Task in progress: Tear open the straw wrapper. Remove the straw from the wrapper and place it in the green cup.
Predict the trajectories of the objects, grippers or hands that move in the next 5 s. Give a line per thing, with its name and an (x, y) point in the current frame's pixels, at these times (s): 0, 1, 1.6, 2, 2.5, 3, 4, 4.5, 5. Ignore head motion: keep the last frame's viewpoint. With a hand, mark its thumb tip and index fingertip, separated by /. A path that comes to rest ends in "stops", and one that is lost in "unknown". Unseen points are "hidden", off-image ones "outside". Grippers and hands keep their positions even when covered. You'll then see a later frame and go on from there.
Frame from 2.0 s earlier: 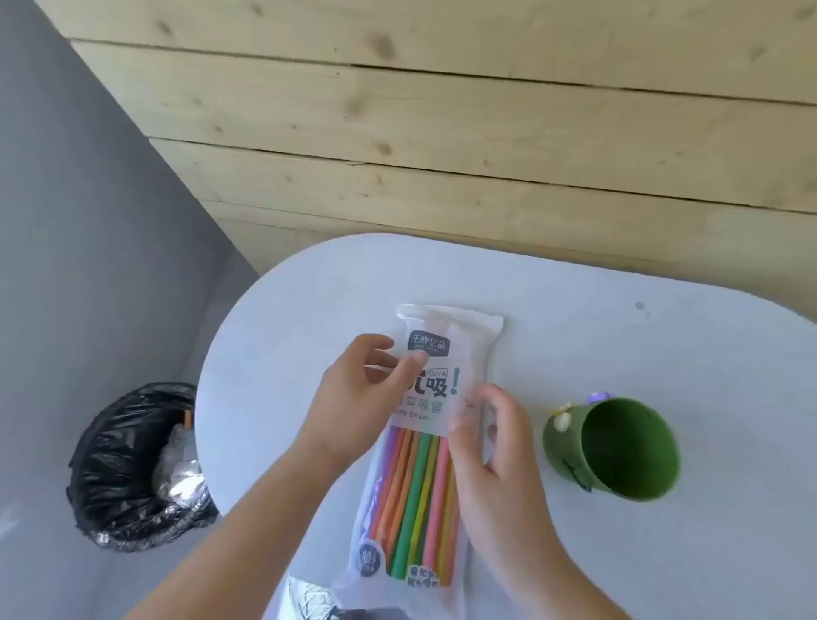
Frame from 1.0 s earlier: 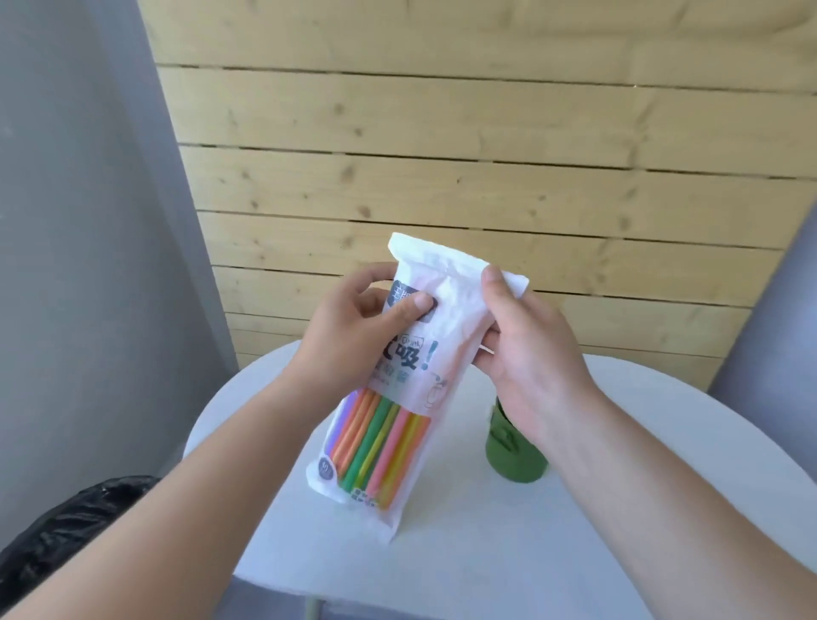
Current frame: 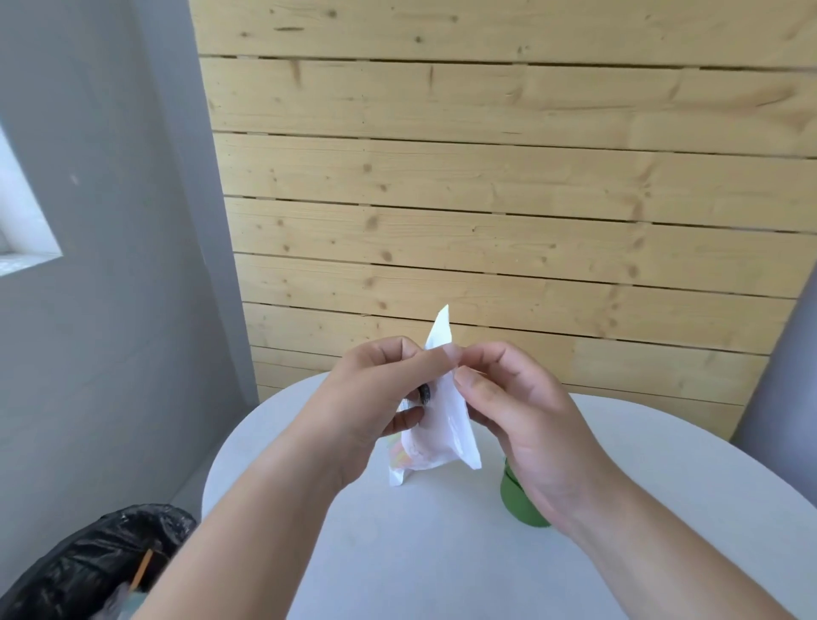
white plastic straw packet: (437, 415) (439, 430) (444, 426) (447, 406) (460, 413) (476, 355) (364, 315) (429, 279) (372, 319)
left hand: (459, 349)/(421, 378) (447, 376)/(436, 396) (451, 376)/(450, 397) (431, 374)/(430, 391) (449, 379)/(447, 398) (429, 358)/(447, 428) (437, 330)/(437, 321) (500, 333)/(486, 310) (439, 330)/(435, 320)
right hand: (461, 375)/(448, 367) (456, 389)/(450, 398) (455, 384)/(442, 406) (485, 372)/(469, 385) (477, 361)/(469, 369) (537, 332)/(531, 339) (533, 371)/(487, 378) (533, 388)/(490, 375) (532, 372)/(496, 397)

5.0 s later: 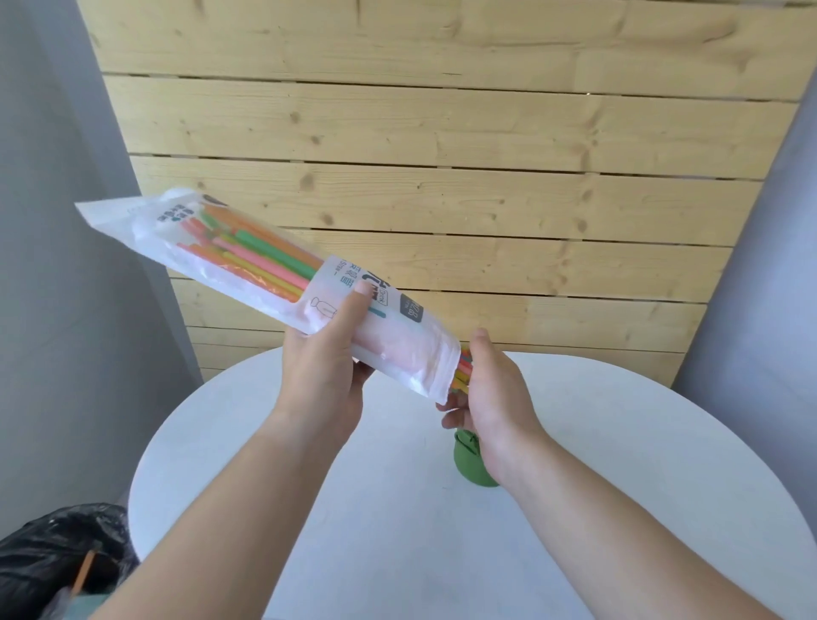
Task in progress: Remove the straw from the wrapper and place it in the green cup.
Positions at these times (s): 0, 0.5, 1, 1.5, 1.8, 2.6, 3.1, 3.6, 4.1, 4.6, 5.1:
white plastic straw packet: (294, 284) (279, 307) (279, 316) (285, 325) (280, 329) (253, 335) (240, 342) (262, 344) (261, 348) (265, 348) (285, 332)
bunch of green, yellow, blue and pink straws: hidden (456, 344) (459, 341) (465, 345) (461, 342) (471, 325) (570, 336) (595, 375) (529, 355) stops
left hand: (370, 292)/(368, 283) (348, 291)/(349, 291) (341, 298)/(345, 297) (346, 307)/(349, 304) (341, 310)/(341, 307) (313, 311)/(313, 307) (305, 318)/(307, 317) (327, 322)/(329, 320) (319, 325)/(322, 319) (326, 325)/(330, 319) (347, 315)/(355, 308)
right hand: (475, 331)/(439, 361) (475, 334)/(470, 356) (479, 332)/(478, 362) (491, 331)/(494, 360) (485, 327)/(482, 349) (539, 310)/(543, 333) (675, 307)/(680, 330) (675, 328)/(688, 354) (557, 280)/(563, 288) (566, 260)/(575, 257) (469, 324)/(477, 356)

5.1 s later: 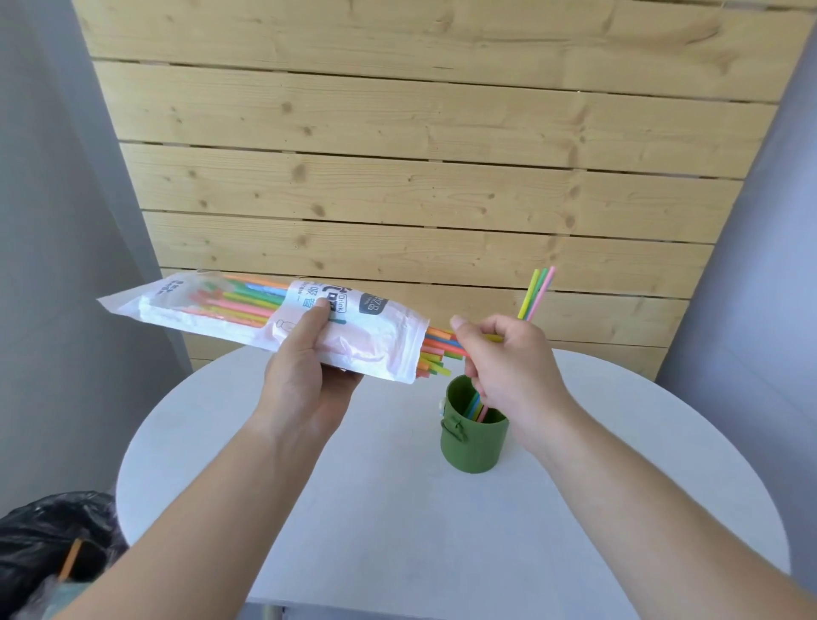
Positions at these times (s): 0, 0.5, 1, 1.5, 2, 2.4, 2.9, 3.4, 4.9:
white plastic straw packet: (276, 320) (265, 328) (252, 333) (250, 335) (262, 336) (267, 337) (261, 336) (272, 337) (280, 327)
bunch of red, blue, yellow and green straws: (447, 340) (453, 333) (450, 326) (517, 315) (582, 325) (608, 359) (584, 350) (577, 353) (506, 349)
left hand: (338, 304)/(346, 298) (327, 307)/(330, 300) (315, 310)/(317, 306) (314, 312)/(315, 309) (324, 316)/(328, 314) (328, 316)/(332, 314) (320, 316)/(324, 311) (331, 317)/(335, 311) (338, 309)/(343, 303)
right hand: (457, 314)/(464, 345) (485, 301)/(486, 330) (499, 300)/(503, 318) (601, 285)/(607, 299) (675, 283)/(686, 301) (674, 311)/(677, 327) (629, 303)/(649, 306) (619, 306)/(638, 309) (454, 317)/(450, 337)

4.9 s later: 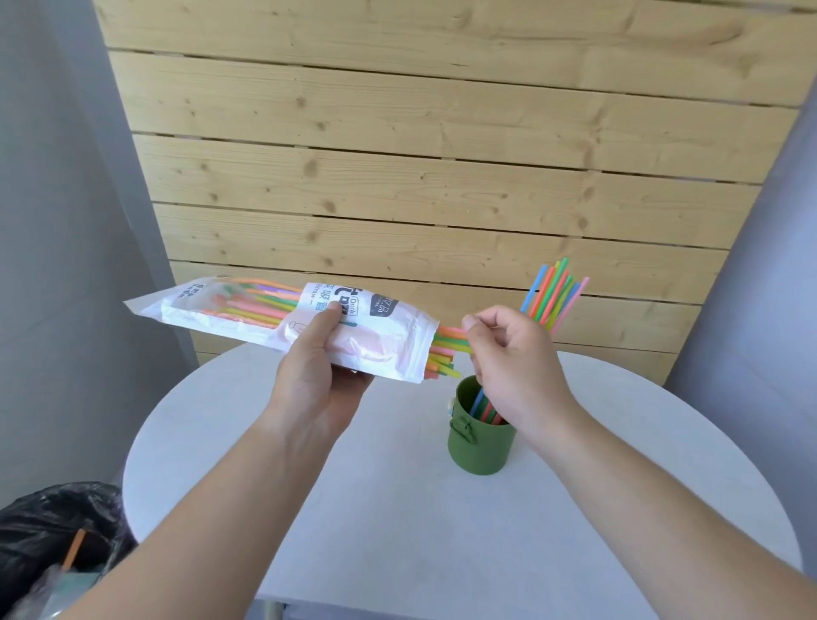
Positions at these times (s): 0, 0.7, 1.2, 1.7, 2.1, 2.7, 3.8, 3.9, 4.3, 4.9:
white plastic straw packet: (291, 322) (288, 326) (269, 329) (265, 332) (265, 327) (267, 328) (288, 337) (290, 337) (291, 338) (279, 338)
bunch of green, yellow and pink straws: (453, 339) (452, 337) (456, 325) (459, 328) (456, 330) (459, 332) (603, 361) (604, 367) (556, 356) (500, 332)
left hand: (350, 306)/(354, 300) (347, 310)/(351, 303) (329, 309)/(329, 304) (329, 311)/(329, 309) (330, 307)/(329, 300) (332, 310)/(332, 304) (351, 319)/(353, 316) (354, 319)/(356, 315) (353, 321)/(355, 317) (341, 325)/(344, 318)
right hand: (467, 317)/(463, 337) (465, 320)/(467, 332) (500, 306)/(502, 318) (513, 290)/(514, 320) (486, 323)/(493, 326) (491, 319)/(492, 329) (687, 326)/(688, 346) (676, 333)/(679, 351) (577, 311)/(605, 315) (502, 269)/(533, 248)

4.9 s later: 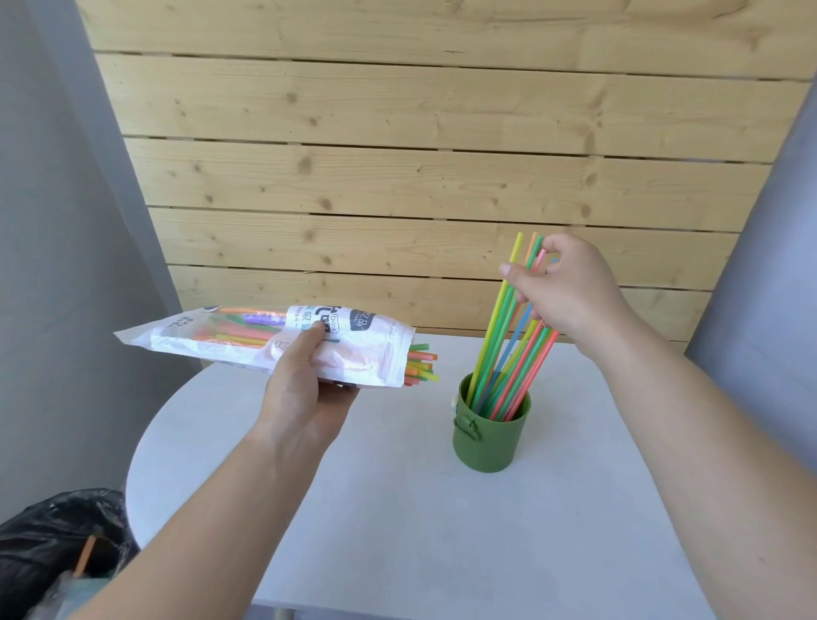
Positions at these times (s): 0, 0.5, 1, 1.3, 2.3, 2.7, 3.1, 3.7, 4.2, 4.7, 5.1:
white plastic straw packet: (276, 340) (275, 336) (288, 329) (284, 329) (275, 327) (271, 329) (270, 329) (276, 332) (267, 331) (273, 333) (279, 334)
bunch of orange, pink and yellow straws: hidden hidden (437, 343) (436, 343) (441, 337) (444, 339) (449, 336) (450, 352) (490, 310) (596, 338) (590, 337)
left hand: (338, 325)/(341, 318) (335, 319)/(340, 312) (345, 313)/(350, 303) (344, 310)/(348, 301) (334, 307)/(338, 300) (333, 309)/(335, 303) (331, 309)/(333, 303) (338, 314)/(341, 305) (329, 311)/(334, 304) (335, 313)/(337, 309) (340, 317)/(344, 314)
right hand: (502, 261)/(534, 238) (509, 253)/(507, 285) (448, 327)/(446, 350) (442, 322)/(445, 346) (447, 329)/(449, 338) (458, 330)/(460, 336) (468, 323)/(472, 330) (467, 335)/(468, 357) (556, 285)/(567, 296) (663, 280)/(690, 288) (639, 276)/(669, 277)

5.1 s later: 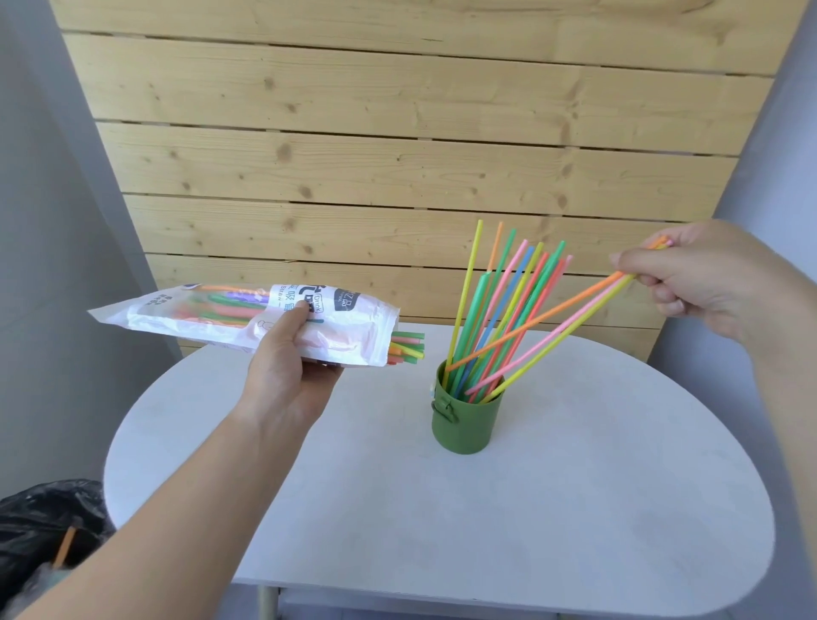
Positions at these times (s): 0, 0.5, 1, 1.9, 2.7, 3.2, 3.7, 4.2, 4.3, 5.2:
white plastic straw packet: (258, 320) (260, 323) (260, 318) (260, 317) (238, 319) (236, 318) (260, 321) (252, 323) (251, 324) (266, 324)
bunch of orange, pink and yellow straws: (562, 321) (497, 307) (484, 328) hidden hidden hidden hidden hidden hidden hidden
bunch of green and pink straws: hidden hidden hidden (415, 332) (445, 303) (543, 290) (593, 329) (553, 322) (564, 319) (503, 312)
left hand: (319, 303)/(323, 300) (321, 307)/(325, 301) (318, 302)/(325, 295) (321, 299)/(326, 292) (300, 297)/(303, 289) (299, 298)/(300, 294) (322, 302)/(324, 297) (314, 305)/(319, 300) (309, 307)/(314, 302) (324, 308)/(329, 301)
right hand: (607, 262)/(634, 263) (501, 252)/(509, 258) (476, 246)/(483, 277) (420, 323)/(419, 333) (489, 285)/(488, 294) (622, 259)/(623, 270) (657, 287)/(665, 299) (590, 275)/(608, 272) (598, 272)/(618, 269) (516, 255)/(528, 221)

